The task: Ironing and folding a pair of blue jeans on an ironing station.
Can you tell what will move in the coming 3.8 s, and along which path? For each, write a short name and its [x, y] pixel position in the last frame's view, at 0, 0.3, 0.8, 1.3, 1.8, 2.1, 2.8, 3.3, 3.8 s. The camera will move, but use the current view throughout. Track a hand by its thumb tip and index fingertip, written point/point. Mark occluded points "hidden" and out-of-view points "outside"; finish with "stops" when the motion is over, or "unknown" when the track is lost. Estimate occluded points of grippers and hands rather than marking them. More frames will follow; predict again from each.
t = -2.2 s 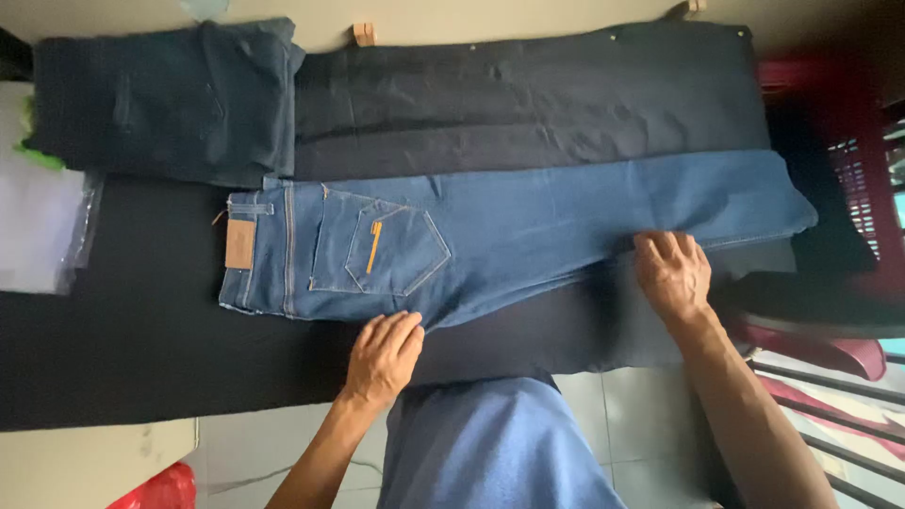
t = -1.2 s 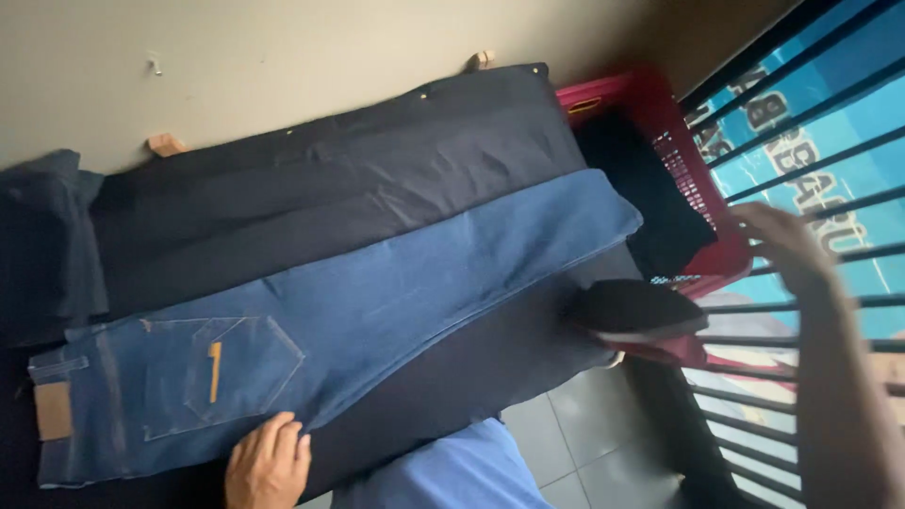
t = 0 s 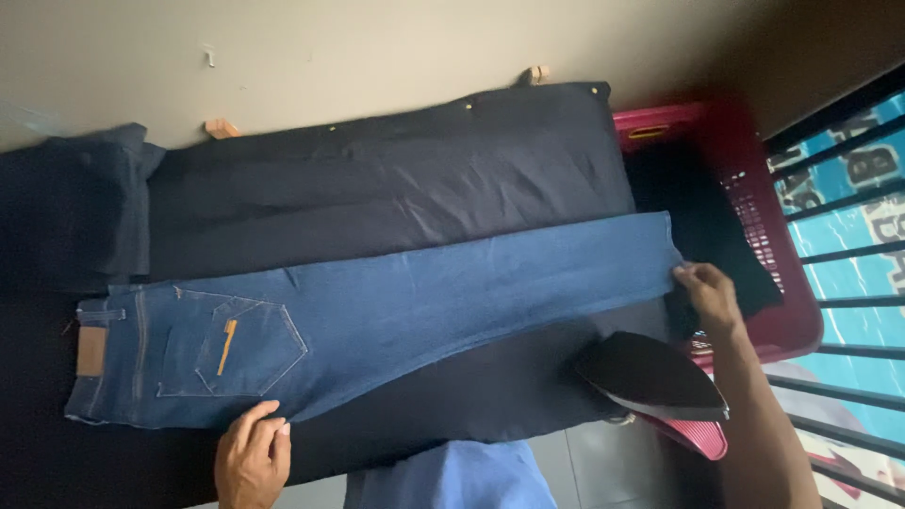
blue jeans with tan waist patch: [382, 314] [378, 317] [379, 317] [372, 322] [383, 317] [393, 313] [340, 332] [315, 350] [302, 350]
left hand: [285, 424]/[281, 422] [276, 429]/[272, 429] [420, 342]/[398, 295] [442, 291]/[398, 247] [370, 279]/[321, 239] [414, 322]/[379, 275] [413, 344]/[384, 298] [223, 367]/[167, 337] [273, 357]/[228, 319]
right hand: [677, 270]/[679, 274] [704, 254]/[708, 255] [668, 258]/[671, 265] [664, 263]/[669, 267] [680, 266]/[674, 270] [695, 260]/[689, 263] unknown

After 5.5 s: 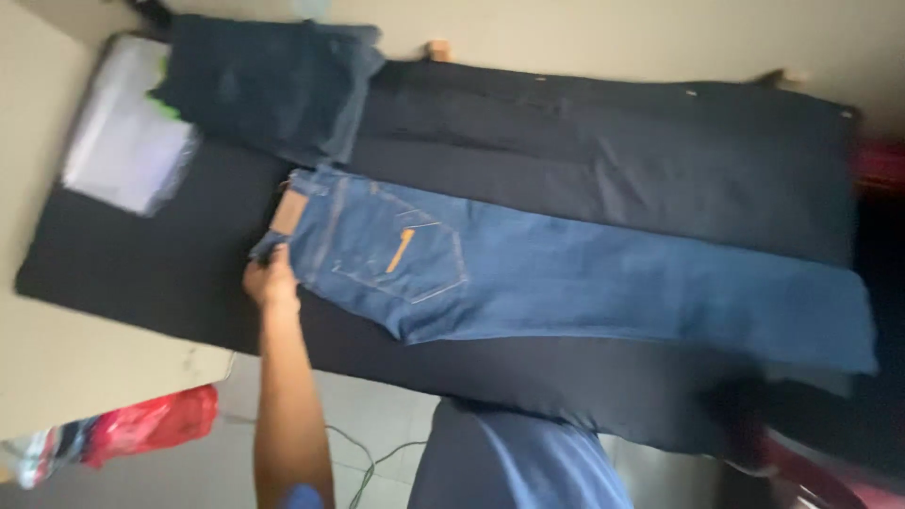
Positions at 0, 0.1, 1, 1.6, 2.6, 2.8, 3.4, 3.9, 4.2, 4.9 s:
blue jeans with tan waist patch: [544, 276] [546, 274] [499, 251] [472, 244] [478, 245] [480, 245] [495, 250] [490, 243] [496, 251] [479, 240]
pink clothes iron: [834, 445] [834, 445] [332, 231] [284, 215] [275, 238] [286, 233] [383, 201] [423, 257] [430, 296] [445, 297]
left hand: [279, 244]/[271, 250] [282, 245]/[274, 253] [277, 237]/[261, 236] [265, 242]/[260, 238] [262, 237]/[267, 237] [262, 238]/[264, 237] [260, 237]/[261, 234] [259, 234]/[257, 232] [257, 236]/[256, 232] [392, 285]/[386, 240]

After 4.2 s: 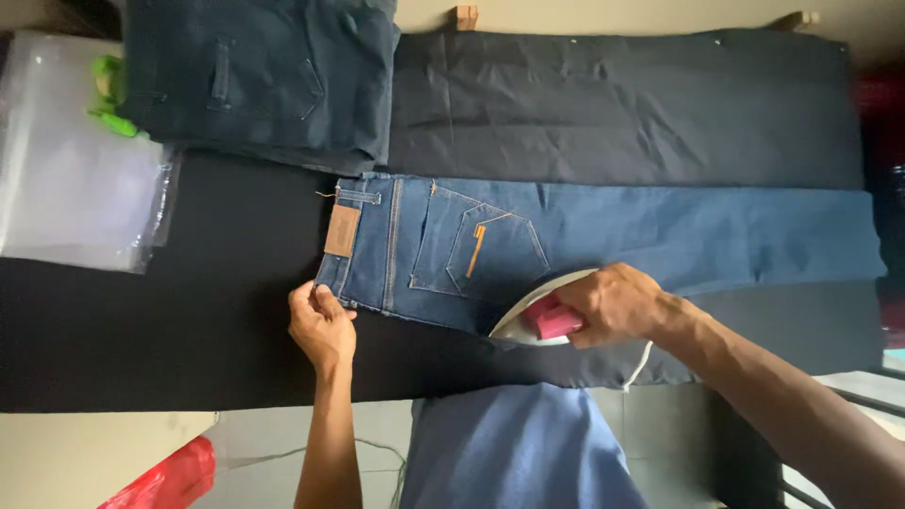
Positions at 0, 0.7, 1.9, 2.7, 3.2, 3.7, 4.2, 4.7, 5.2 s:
blue jeans with tan waist patch: [597, 249] [593, 243] [607, 258] [614, 253] [613, 253] [615, 251] [622, 247] [616, 256] [627, 264]
pink clothes iron: [557, 312] [569, 309] [544, 339] [568, 324] [584, 253] [584, 221] [607, 274] [656, 245] [677, 234]
left hand: [322, 286]/[317, 282] [497, 308]/[483, 261] [484, 307]/[474, 265] [488, 304]/[477, 263] [535, 236]/[526, 193] [534, 236]/[522, 191] [532, 239]/[521, 192] [571, 242]/[562, 194] [603, 253]/[589, 210]
right hand: [571, 334]/[565, 304] [567, 297]/[591, 306] [536, 320]/[565, 326] [567, 304]/[591, 313] [583, 223]/[606, 233] [581, 189]/[599, 200] [609, 255]/[630, 266] [657, 222]/[675, 237] [677, 211]/[695, 224]

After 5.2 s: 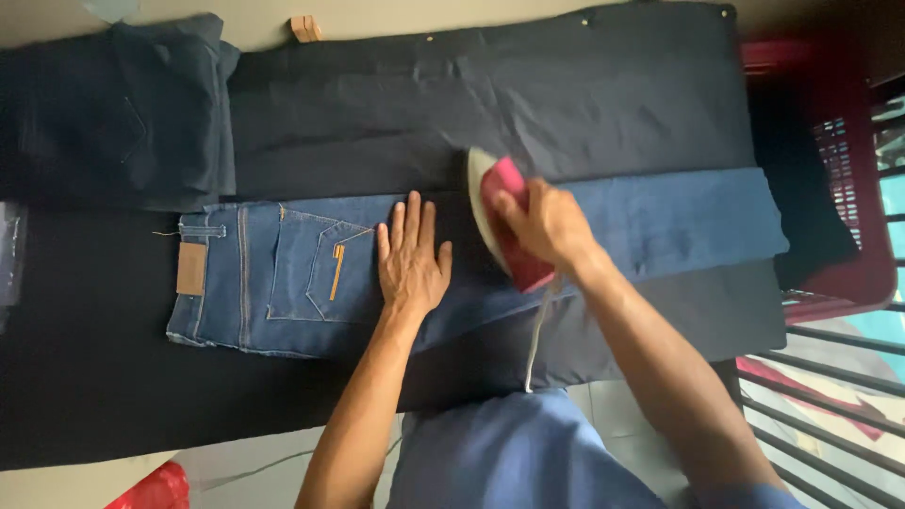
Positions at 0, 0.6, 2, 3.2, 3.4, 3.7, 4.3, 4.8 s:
blue jeans with tan waist patch: [474, 254] [477, 260] [466, 257] [474, 263] [485, 255] [480, 270] [459, 267] [453, 262]
pink clothes iron: [511, 221] [584, 239] [703, 188] [654, 347] [634, 343] [640, 342] [658, 306] [618, 269]
left hand: [450, 246]/[428, 204] [444, 241]/[418, 199] [441, 241]/[416, 200] [468, 221]/[445, 180] [492, 199]/[464, 188] [482, 204]/[452, 202] [482, 262]/[463, 220] [504, 318]/[497, 262]
right hand: [502, 197]/[532, 207] [576, 240]/[595, 225] [689, 205]/[698, 185] [664, 373]/[668, 341] [625, 381]/[638, 332] [622, 377]/[644, 329] [647, 330]/[676, 298] [613, 294]/[621, 251]

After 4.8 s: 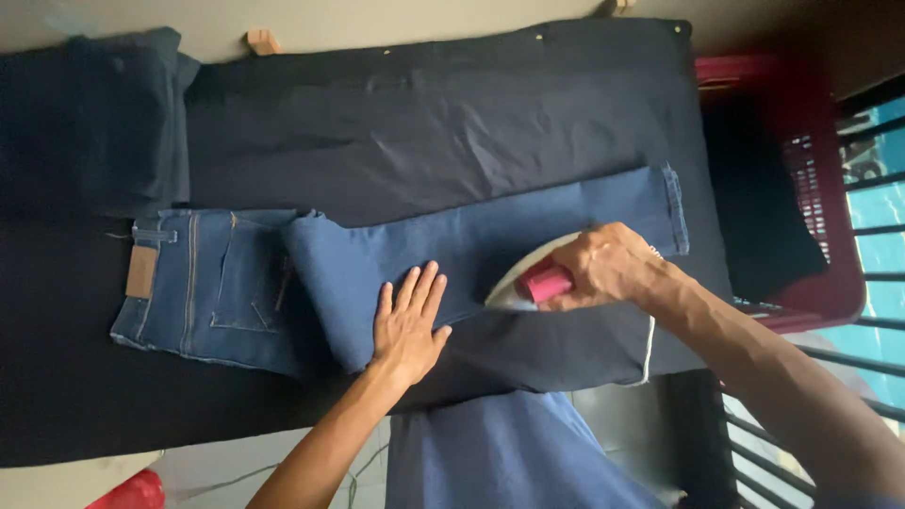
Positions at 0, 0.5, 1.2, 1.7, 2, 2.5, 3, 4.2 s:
pink clothes iron: [552, 279] [555, 295] [644, 234] [645, 237] [667, 264] [663, 238] [621, 232] [623, 222]
left hand: [448, 331]/[439, 275] [447, 334]/[436, 277] [505, 272]/[483, 222] stops
right hand: [546, 302]/[555, 261] [547, 315]/[558, 279] [644, 207]/[682, 221] [645, 212]/[683, 225] [660, 240]/[687, 259] [661, 207]/[692, 220] [620, 205]/[647, 218] [623, 195]/[652, 213]

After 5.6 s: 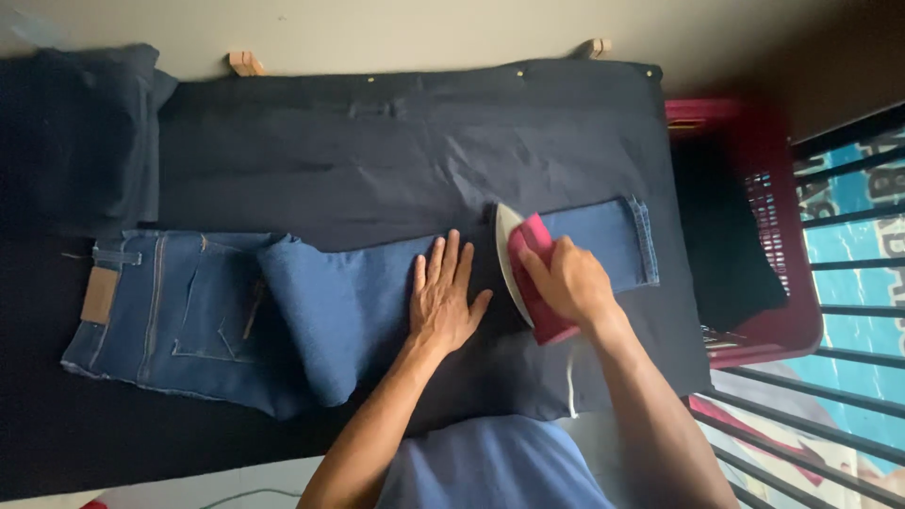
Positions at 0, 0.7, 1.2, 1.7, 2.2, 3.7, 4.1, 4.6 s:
pink clothes iron: [534, 276] [521, 291] [506, 299] [487, 291] [465, 278] [627, 271] [609, 311] [587, 379]
left hand: [485, 293]/[464, 242] [456, 277]/[444, 236] [451, 275]/[438, 235] [422, 282]/[406, 228] [419, 282]/[404, 228] [455, 281]/[431, 234] stops
right hand: [525, 253]/[558, 262] [510, 265]/[544, 274] [495, 276]/[530, 281] [477, 273]/[510, 276] [448, 262]/[474, 271] [637, 242]/[650, 263] [613, 285]/[627, 307] [580, 369]/[593, 358]

